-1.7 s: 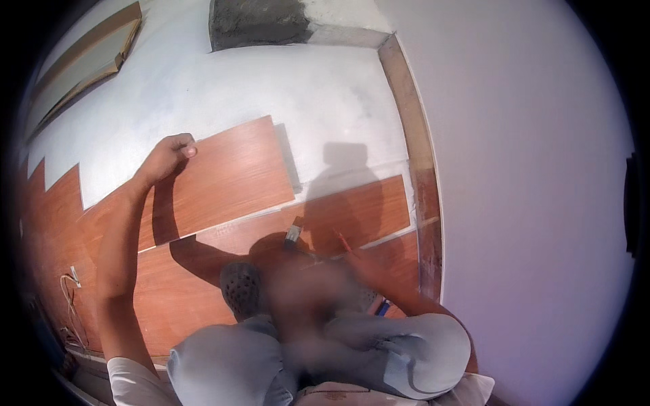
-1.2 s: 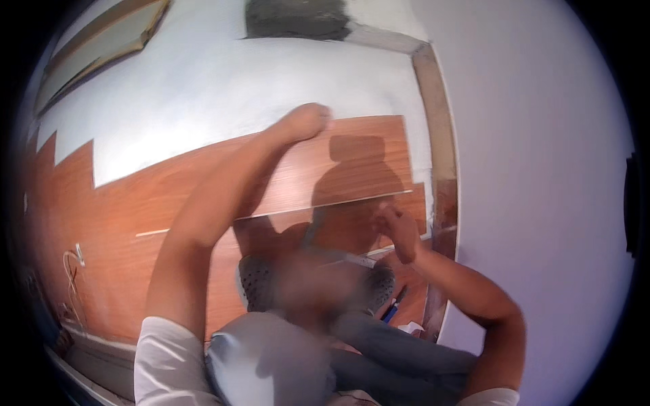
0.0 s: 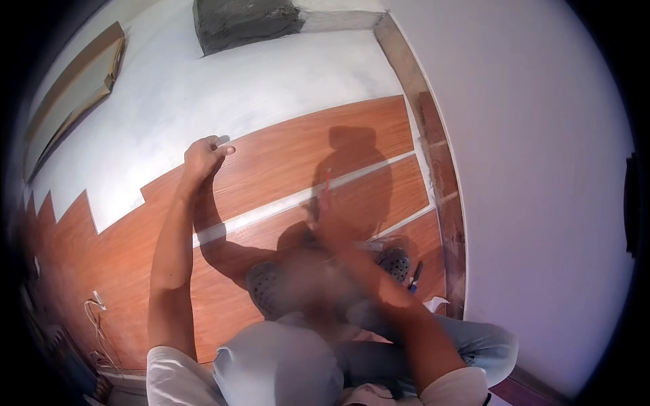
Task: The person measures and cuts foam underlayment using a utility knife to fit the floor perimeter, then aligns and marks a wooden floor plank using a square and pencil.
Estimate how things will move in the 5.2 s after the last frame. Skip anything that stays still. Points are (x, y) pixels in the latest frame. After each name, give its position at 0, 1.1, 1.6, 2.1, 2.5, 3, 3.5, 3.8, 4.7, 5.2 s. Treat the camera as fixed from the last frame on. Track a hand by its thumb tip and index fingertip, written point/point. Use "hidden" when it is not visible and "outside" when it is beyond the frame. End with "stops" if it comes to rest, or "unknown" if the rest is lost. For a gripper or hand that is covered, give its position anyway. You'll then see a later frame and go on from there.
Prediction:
reddish-brown wooden floor plank: (289, 162) (311, 160) (291, 164) (290, 163) (287, 165) (243, 187) (255, 177) (263, 173) (306, 159) (262, 177)
red pencil: (328, 188) (338, 190) (340, 189) (340, 186) (344, 181) (244, 247) (204, 250) (211, 244) (196, 246) (211, 243)
left hand: (232, 149)/(218, 154) (232, 168)/(233, 147) (229, 168)/(230, 154) (228, 165)/(235, 144) (227, 160)/(233, 146) (226, 162)/(225, 149) (242, 155)/(241, 141) (251, 147)/(250, 140) (239, 162)/(244, 151) (246, 152)/(249, 142)
right hand: (311, 207)/(323, 186) (319, 207)/(331, 183) (319, 207)/(332, 182) (319, 204)/(331, 178) (322, 199)/(337, 174) (232, 247)/(227, 237) (198, 252)/(196, 248) (205, 243)/(202, 240) (205, 254)/(206, 251) (205, 245)/(202, 243)

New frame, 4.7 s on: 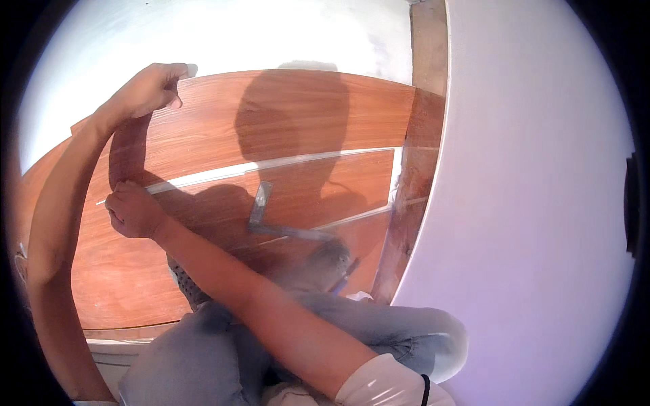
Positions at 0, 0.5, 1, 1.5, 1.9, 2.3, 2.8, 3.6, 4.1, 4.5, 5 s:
reddish-brown wooden floor plank: (259, 120) (190, 131) (184, 131) (194, 133) (194, 134) (194, 135) (188, 136) (149, 143) stops
metal try square: (272, 229) (272, 229) (272, 229) (272, 229) (272, 229) (272, 229) (272, 229) (272, 229) (140, 128) (92, 139) (96, 146)
red pencil: (106, 202) (122, 199) (127, 197) (129, 198) (130, 199) (130, 197) (193, 185) (318, 186) (203, 134) (162, 171) (205, 140)
left hand: (174, 99)/(184, 85) (187, 87)/(195, 74) (196, 94)/(196, 81) (203, 96)/(204, 79) (204, 95)/(205, 78) (201, 94)/(203, 78) (191, 91)/(194, 81) (74, 136)/(79, 133) (83, 130)/(84, 119) (106, 112)/(99, 80) (97, 107)/(98, 91)
right hand: (114, 214)/(115, 210) (115, 201)/(113, 198) (121, 197)/(119, 191) (118, 196)/(118, 192) (118, 195)/(119, 192) (118, 196)/(119, 192) (196, 213)/(191, 203) (311, 216)/(307, 209) (174, 167)/(178, 151) (152, 192)/(143, 174) (188, 175)/(183, 155)

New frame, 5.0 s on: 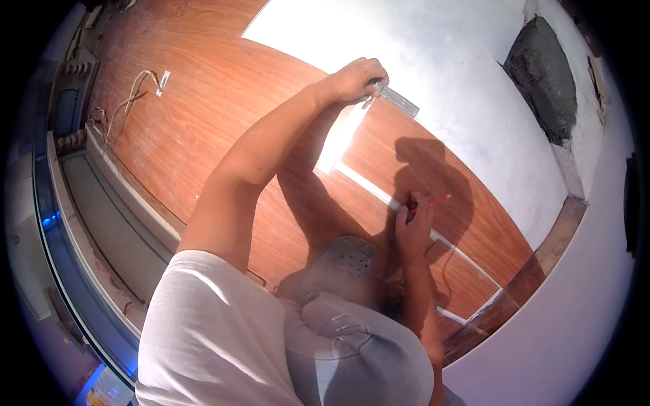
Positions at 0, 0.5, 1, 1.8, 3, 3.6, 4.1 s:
red pencil: (438, 201) (437, 200) (439, 199) (438, 200) (382, 120) (345, 161) hidden
left hand: (378, 93)/(387, 83) (372, 87)/(391, 84) (374, 86)/(392, 85) (381, 93)/(398, 89) (351, 111)/(393, 92) stops
right hand: (406, 209)/(414, 195) (405, 208)/(414, 193) (406, 208)/(416, 193) (408, 207)/(417, 191) (375, 111)/(379, 103) (344, 157)/(348, 153) (451, 249)/(455, 233)

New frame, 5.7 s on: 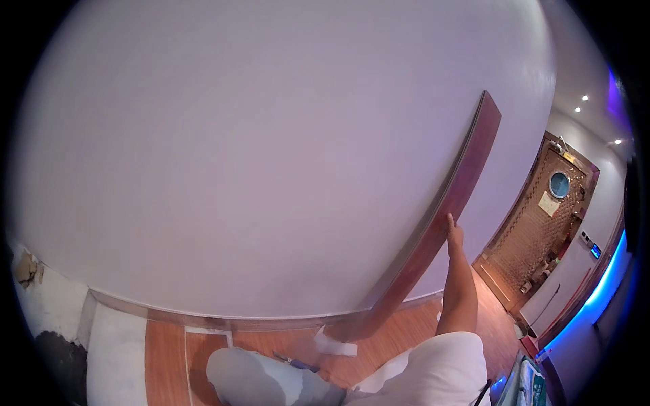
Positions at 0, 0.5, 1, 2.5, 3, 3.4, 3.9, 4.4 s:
reddish-brown wooden floor plank: (439, 225) (437, 218) (435, 217) (148, 289) (77, 213) hidden hidden outside
right hand: (450, 214)/(448, 226) (449, 212)/(449, 225) (452, 221)/(445, 224) (212, 295)/(226, 291) unknown

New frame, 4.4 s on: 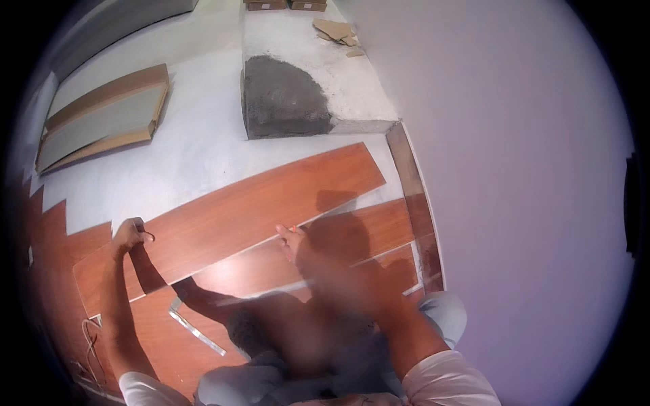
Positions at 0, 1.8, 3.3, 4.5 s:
reddish-brown wooden floor plank: (232, 218) (245, 206) (259, 207) (207, 217)
left hand: (152, 240)/(141, 235) (180, 201)/(179, 195) (183, 216)/(181, 201) (203, 190)/(205, 190)
right hand: (276, 225)/(281, 234) (295, 211)/(298, 221) (296, 217)/(302, 224) (229, 244)/(230, 245)

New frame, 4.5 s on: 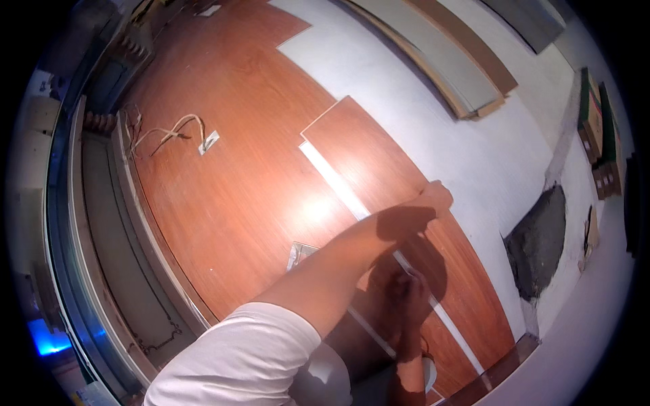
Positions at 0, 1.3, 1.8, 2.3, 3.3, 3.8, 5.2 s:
reddish-brown wooden floor plank: (421, 233) (409, 208) (410, 208) (409, 209) stops
metal try square: (296, 254) hidden hidden hidden (350, 159) (346, 122) (352, 130)
red pencil: hidden (313, 150) (315, 147) (314, 150) (399, 151) (393, 102) (330, 120)
left hand: (437, 208)/(436, 207) (453, 216)/(452, 213) (453, 215)/(451, 213) (451, 213)/(450, 211) (330, 178)/(327, 166) (347, 160)/(342, 141) (350, 165)/(346, 150)
right hand: (411, 278)/(407, 275) (313, 147)/(316, 144) (310, 146)/(314, 143) (311, 153)/(315, 150) (375, 164)/(381, 155) (374, 116)/(379, 108) (324, 119)/(322, 127)

